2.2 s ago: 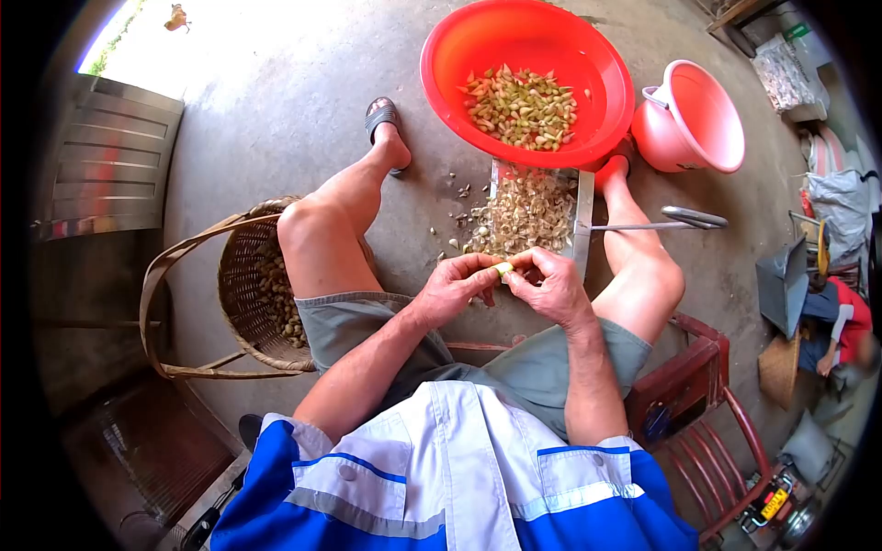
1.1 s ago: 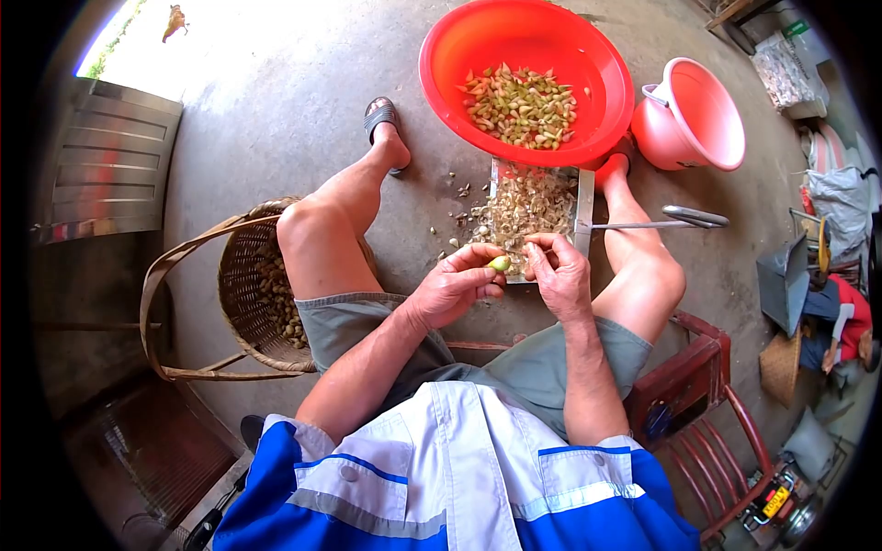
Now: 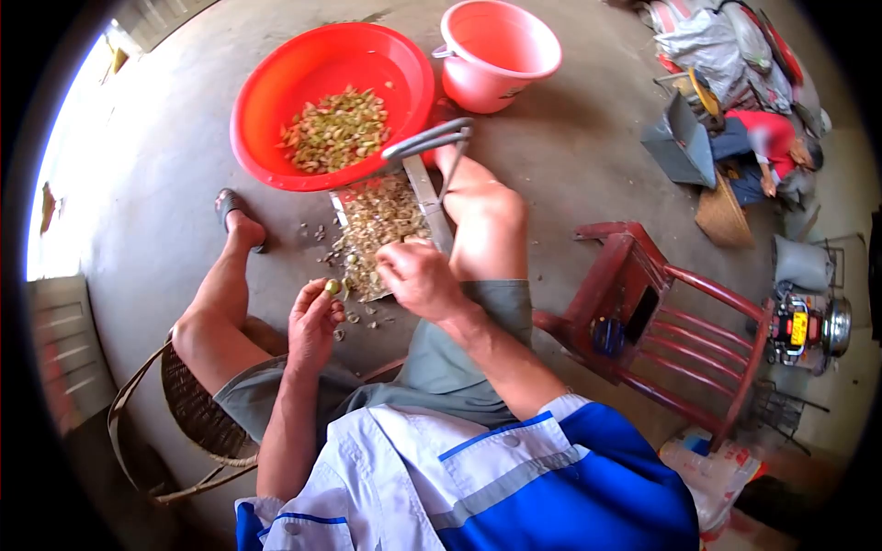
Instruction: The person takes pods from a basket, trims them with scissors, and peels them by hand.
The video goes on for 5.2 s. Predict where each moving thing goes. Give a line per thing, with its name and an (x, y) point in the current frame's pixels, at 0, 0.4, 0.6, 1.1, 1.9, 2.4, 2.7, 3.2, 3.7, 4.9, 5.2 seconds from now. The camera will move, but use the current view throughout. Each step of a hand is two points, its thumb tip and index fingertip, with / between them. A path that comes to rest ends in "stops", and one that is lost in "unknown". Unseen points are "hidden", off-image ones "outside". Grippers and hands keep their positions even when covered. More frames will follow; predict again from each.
small pale green pod: (332, 287) (328, 287) (329, 287) (334, 288) (311, 294) (321, 289) (322, 291) (322, 287) (316, 284) (321, 288) (314, 283)
blue-handled scissors: (608, 333) (606, 332) (604, 331) (613, 329) (345, 314) (358, 309) (359, 310) (370, 309) (370, 303) (385, 291) (385, 290)
left hand: (323, 294)/(326, 281) (328, 295)/(328, 280) (329, 295)/(327, 279) (332, 296)/(332, 283) (313, 299)/(314, 284) (320, 296)/(322, 277) (320, 296)/(324, 281) (320, 296)/(322, 276) (316, 293)/(316, 271) (322, 295)/(324, 272) (311, 289)/(312, 268)
right hand: (390, 270)/(381, 260) (575, 278)/(581, 264) (602, 336)/(615, 328) (609, 331)/(626, 315) (365, 335)/(356, 292) (376, 331)/(368, 286) (376, 333)/(366, 289) (366, 325)/(370, 293) (366, 320)/(371, 290) (379, 307)/(384, 278) (374, 303)/(383, 279)

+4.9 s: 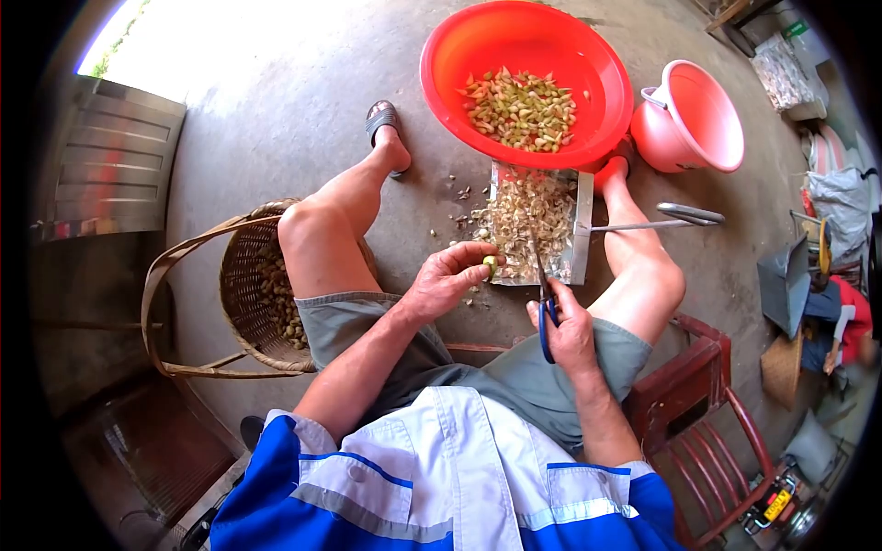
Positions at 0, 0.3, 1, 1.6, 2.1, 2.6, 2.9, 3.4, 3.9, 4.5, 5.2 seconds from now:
blue-handled scissors: (544, 298) (543, 296) (515, 309) (549, 299) (568, 321) (677, 402) (658, 415) (648, 423) stops
left hand: (488, 270)/(498, 248) (479, 258)/(487, 238) (480, 259)/(478, 252) (477, 242)/(482, 236) (479, 184)/(475, 164) (276, 251)/(277, 245) (344, 276)/(348, 272) (361, 252)/(365, 249) (339, 278)/(343, 275) (490, 280)/(494, 264) (487, 264)/(489, 258)
right hand: (530, 308)/(545, 283) (530, 303)/(541, 282) (507, 323)/(519, 298) (538, 295)/(532, 296) (545, 331)/(553, 298) (669, 402)/(687, 397) (655, 412)/(670, 410) (676, 404)/(688, 400) (559, 306)/(560, 290) (497, 270)/(494, 257) (499, 264)/(494, 259)

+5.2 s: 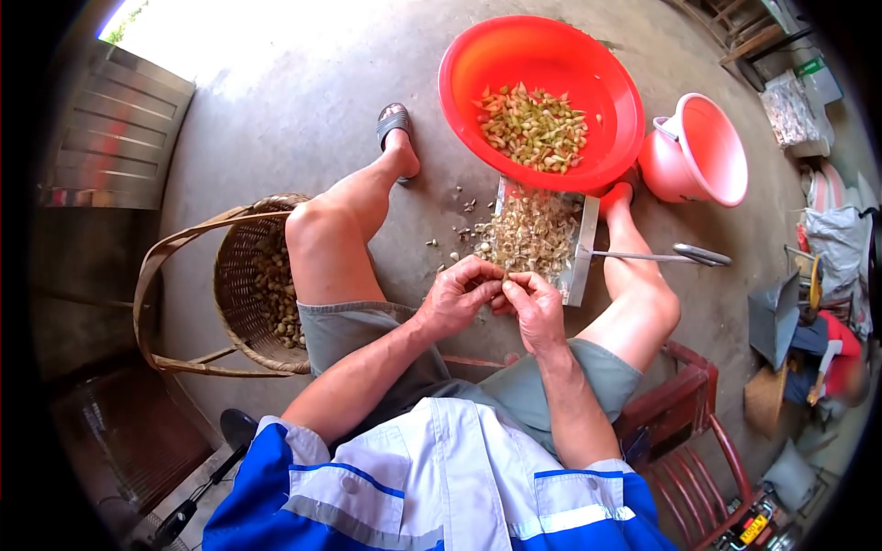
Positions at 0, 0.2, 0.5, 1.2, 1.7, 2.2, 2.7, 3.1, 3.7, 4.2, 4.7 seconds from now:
small pale green pod: (504, 278) (504, 279) (503, 277) (500, 274) (498, 272) (488, 259) (501, 273) (493, 270) (502, 273) stops
left hand: (497, 284)/(499, 278) (496, 281)/(498, 275) (495, 281)/(499, 273) (497, 280)/(498, 269) (495, 279)/(500, 270) (484, 264)/(487, 253) (497, 282)/(497, 272) (487, 267)/(491, 263) (499, 285)/(505, 270) stops
right hand: (508, 285)/(504, 279) (512, 284)/(508, 278) (512, 281)/(507, 277) (506, 282)/(511, 275) (507, 282)/(513, 284) (519, 285)/(520, 280) (511, 280)/(514, 277) (517, 279)/(522, 278) (509, 283)/(512, 282) stops

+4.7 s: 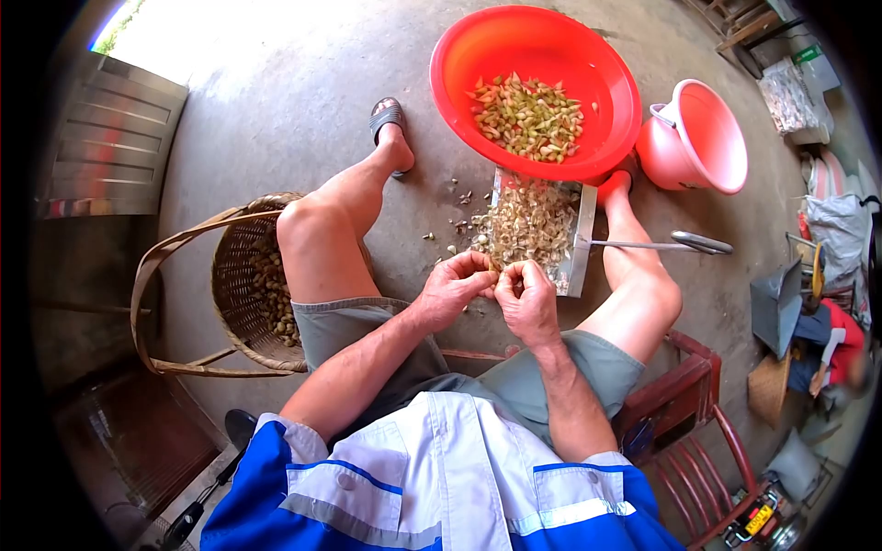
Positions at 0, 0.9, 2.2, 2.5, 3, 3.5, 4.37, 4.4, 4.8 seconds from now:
small pale green pod: (496, 271) (481, 254) (493, 263) (484, 259) (496, 265) (506, 276) (494, 264) stops
left hand: (490, 274)/(495, 267) (468, 254)/(478, 244) (486, 263)/(498, 253) (478, 259)/(486, 247) (485, 266)/(499, 256) (492, 273)/(503, 269) (483, 264)/(490, 259) stops
right hand: (503, 277)/(510, 277) (517, 270)/(522, 268) (505, 275)/(506, 262) (500, 278)/(507, 280) (532, 259)/(531, 253) (515, 266)/(514, 264) (505, 283)/(512, 278) (504, 284)/(511, 280) (506, 271)/(509, 273)

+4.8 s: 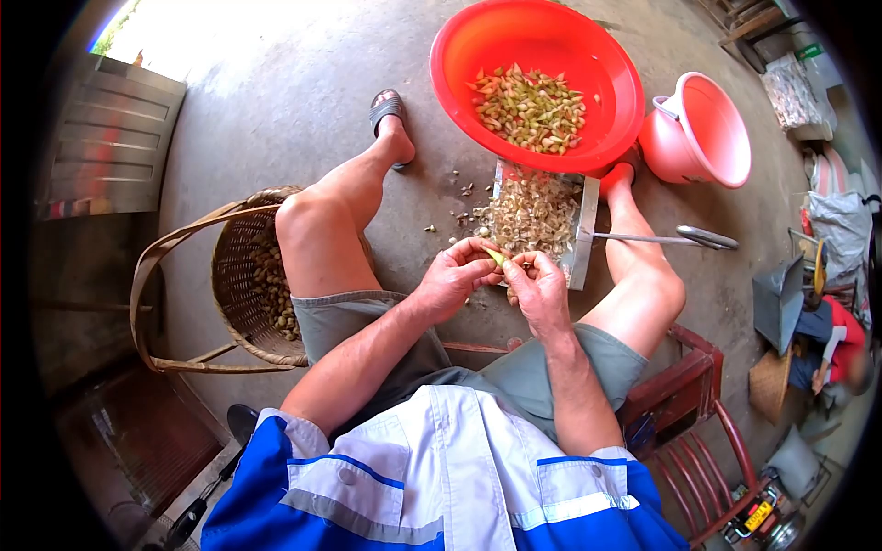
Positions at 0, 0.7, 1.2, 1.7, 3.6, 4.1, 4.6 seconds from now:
right hand: (508, 264)/(511, 266) (519, 261)/(521, 258) (510, 261)/(511, 261) (517, 257)/(517, 253) (536, 246)/(549, 241) (532, 244)/(533, 239) (676, 373)/(687, 365)

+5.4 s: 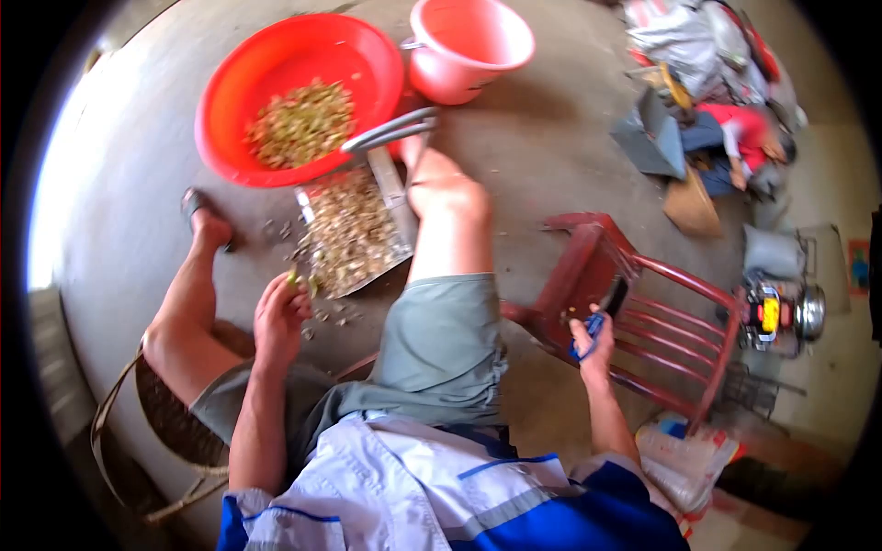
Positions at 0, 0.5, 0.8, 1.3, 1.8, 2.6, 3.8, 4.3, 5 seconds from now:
blue-handled scissors: (594, 326) (337, 311) (328, 306) (331, 305) (348, 288) (553, 286) (576, 320) (562, 328) (514, 352)
small brown-husked pod: hidden hidden hidden hidden hidden hidden hidden (221, 298) (290, 275)
left hand: (283, 283)/(294, 272) (270, 289)/(284, 278) (282, 287)/(292, 280) (289, 286)/(299, 284) (282, 280)/(291, 269) (121, 362)/(121, 353) (240, 387)/(236, 384) (210, 317)/(214, 305) (283, 287)/(288, 277)
right hand: (575, 323)/(593, 308) (346, 336)/(331, 290) (337, 331)/(326, 288) (342, 324)/(330, 290) (338, 314)/(341, 294) (530, 292)/(550, 260) (567, 332)/(588, 319) (291, 300)/(283, 283) (299, 273)/(294, 266)

